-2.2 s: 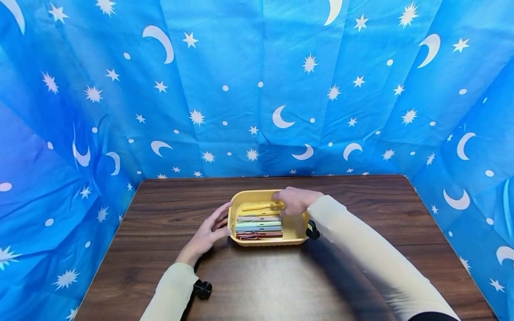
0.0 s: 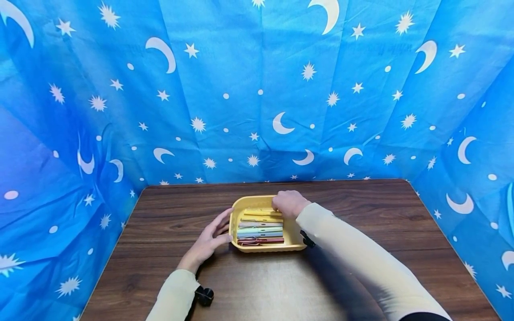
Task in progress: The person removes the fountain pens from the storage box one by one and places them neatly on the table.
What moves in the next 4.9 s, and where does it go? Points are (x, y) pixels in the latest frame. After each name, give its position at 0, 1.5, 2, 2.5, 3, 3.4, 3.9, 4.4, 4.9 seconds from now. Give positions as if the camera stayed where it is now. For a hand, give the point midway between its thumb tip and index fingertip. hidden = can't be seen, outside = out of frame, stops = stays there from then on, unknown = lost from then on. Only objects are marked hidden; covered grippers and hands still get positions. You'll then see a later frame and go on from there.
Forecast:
yellow fountain pen: (264, 213) (265, 214) (266, 215) (266, 215) (269, 213) (279, 208) (297, 201) (323, 197) (341, 207)
right hand: (269, 212) (265, 214) (269, 212) (267, 212) (269, 211) (280, 208) (297, 201) (323, 199) (340, 208)

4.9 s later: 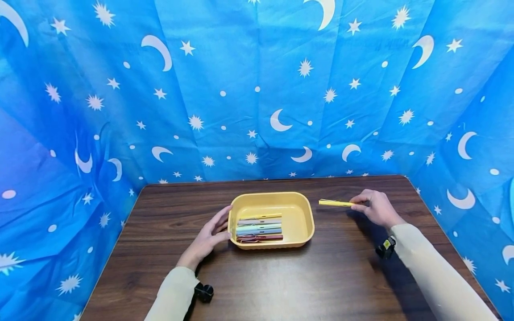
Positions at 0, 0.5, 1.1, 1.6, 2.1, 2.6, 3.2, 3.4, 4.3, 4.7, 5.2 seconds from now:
right hand: (338, 204) (337, 208) (331, 205) (329, 204) (328, 204) (328, 203) (329, 202) (330, 202) (317, 189) (300, 189) (277, 185)

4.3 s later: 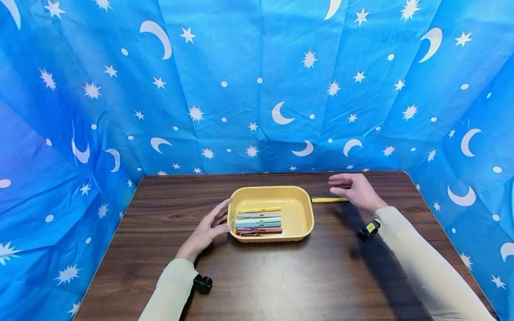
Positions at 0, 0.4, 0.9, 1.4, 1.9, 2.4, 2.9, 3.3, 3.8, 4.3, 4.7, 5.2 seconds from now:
right hand: (317, 185) (301, 184) (277, 180) (260, 185) (259, 193) (260, 198) (260, 201) (263, 204) (264, 206) (264, 208) (263, 207) (259, 206)

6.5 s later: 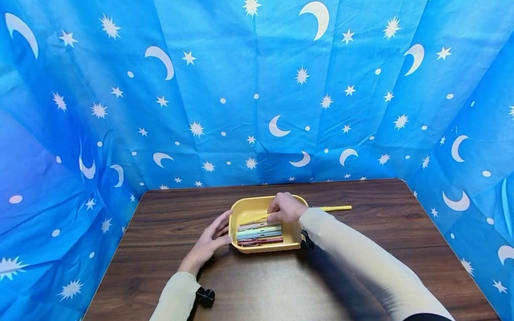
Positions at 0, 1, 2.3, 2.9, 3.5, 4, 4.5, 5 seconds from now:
yellow fountain pen: (261, 218) (273, 209) (334, 212) (333, 217) stops
right hand: (256, 216) (273, 207) (332, 212) (331, 218) stops

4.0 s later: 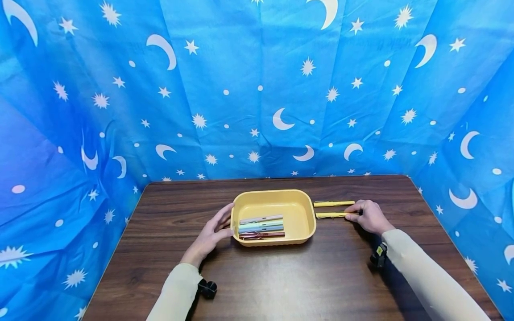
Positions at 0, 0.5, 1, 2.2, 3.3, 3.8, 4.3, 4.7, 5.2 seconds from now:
right hand: (333, 214) (333, 213) (333, 212) (334, 212) (334, 200) (309, 192) (285, 183) (270, 179) (261, 188)

